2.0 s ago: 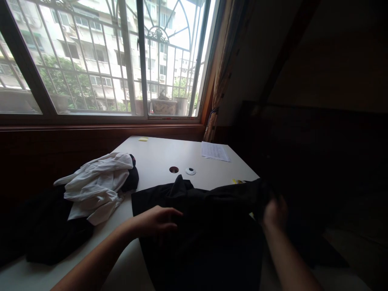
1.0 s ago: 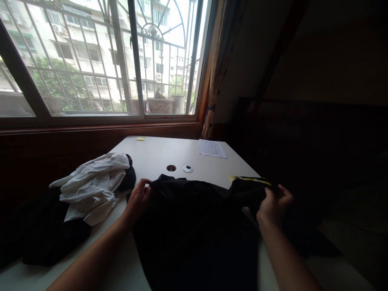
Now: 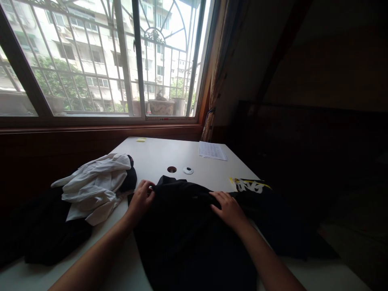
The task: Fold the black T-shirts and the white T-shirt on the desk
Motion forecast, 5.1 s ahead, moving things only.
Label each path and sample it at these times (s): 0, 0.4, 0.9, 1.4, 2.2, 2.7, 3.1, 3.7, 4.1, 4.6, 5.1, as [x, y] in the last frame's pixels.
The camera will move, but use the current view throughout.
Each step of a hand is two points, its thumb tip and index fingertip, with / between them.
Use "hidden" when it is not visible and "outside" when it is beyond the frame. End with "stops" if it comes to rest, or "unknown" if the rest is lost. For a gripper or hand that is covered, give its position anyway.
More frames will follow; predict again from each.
black Nike T-shirt: [191, 233] [191, 233] [191, 232] [192, 231] [192, 235] [191, 235] [191, 232] [193, 223] [192, 217] [198, 220] hidden
left hand: [154, 190]/[156, 189] [154, 194]/[157, 190] [153, 194]/[157, 190] [153, 196]/[157, 188] [151, 196]/[157, 188] [152, 193]/[156, 183] [153, 193]/[152, 189] [154, 197]/[156, 196] [157, 198]/[162, 199] [159, 200]/[166, 199] [161, 198]/[167, 200]
right hand: [214, 204]/[209, 193] [215, 204]/[209, 193] [214, 204]/[209, 194] [213, 203]/[209, 193] [213, 203]/[210, 193] [213, 203]/[209, 193] [214, 203]/[210, 194] [217, 202]/[214, 193] [218, 202]/[214, 193] [230, 196]/[230, 200] unknown

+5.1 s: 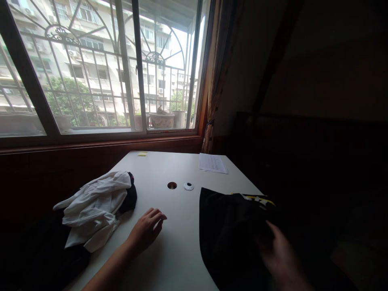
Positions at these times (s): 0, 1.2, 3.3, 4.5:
black Nike T-shirt: hidden [191, 236] [201, 239] [184, 236]
left hand: [161, 220]/[167, 221] [163, 217]/[166, 217] [138, 178]/[138, 179] unknown

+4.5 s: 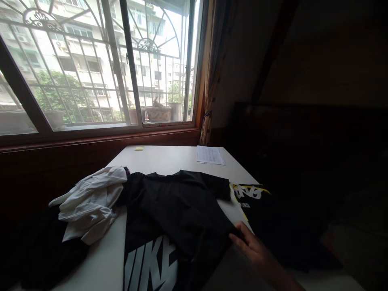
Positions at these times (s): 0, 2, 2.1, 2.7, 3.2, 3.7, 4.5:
black Nike T-shirt: [180, 226] [182, 238] [184, 238] [197, 233] [201, 235] [191, 234] [188, 239]
right hand: [232, 235]/[230, 236] [237, 200]/[236, 194] [230, 197]/[232, 189] [255, 186]/[257, 180] [265, 204]/[264, 198] [200, 204]/[198, 195] [193, 208]/[191, 198]

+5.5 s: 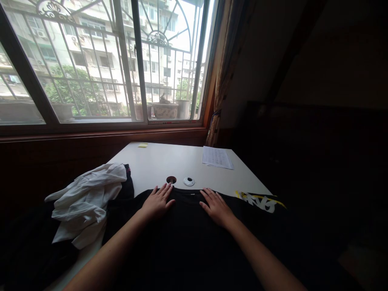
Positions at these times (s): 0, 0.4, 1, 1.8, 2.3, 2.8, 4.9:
black Nike T-shirt: [187, 242] [189, 234] [188, 233] [187, 236] [187, 234] [187, 236] hidden
left hand: [176, 200]/[174, 187] [175, 194]/[173, 182] [171, 197]/[170, 184] [185, 204]/[187, 194] [180, 202]/[183, 189] [172, 203]/[171, 189] unknown
right hand: [201, 202]/[201, 191] [203, 194]/[204, 185] [207, 196]/[203, 190] [204, 198]/[202, 191] [202, 196]/[200, 188] [205, 202]/[206, 190] [208, 208]/[208, 195]

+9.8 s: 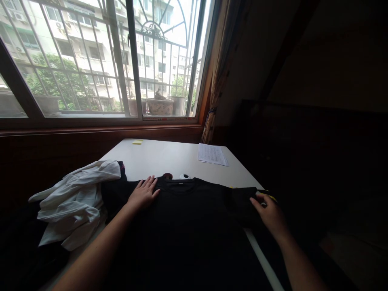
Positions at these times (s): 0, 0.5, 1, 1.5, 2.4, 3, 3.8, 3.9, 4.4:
right hand: [252, 199]/[254, 198] [229, 196]/[226, 191] [214, 215]/[213, 199] [212, 220]/[209, 202] [214, 219]/[208, 204] [205, 198]/[208, 188] [221, 194]/[219, 185] [215, 200]/[214, 188] [215, 211]/[215, 197]

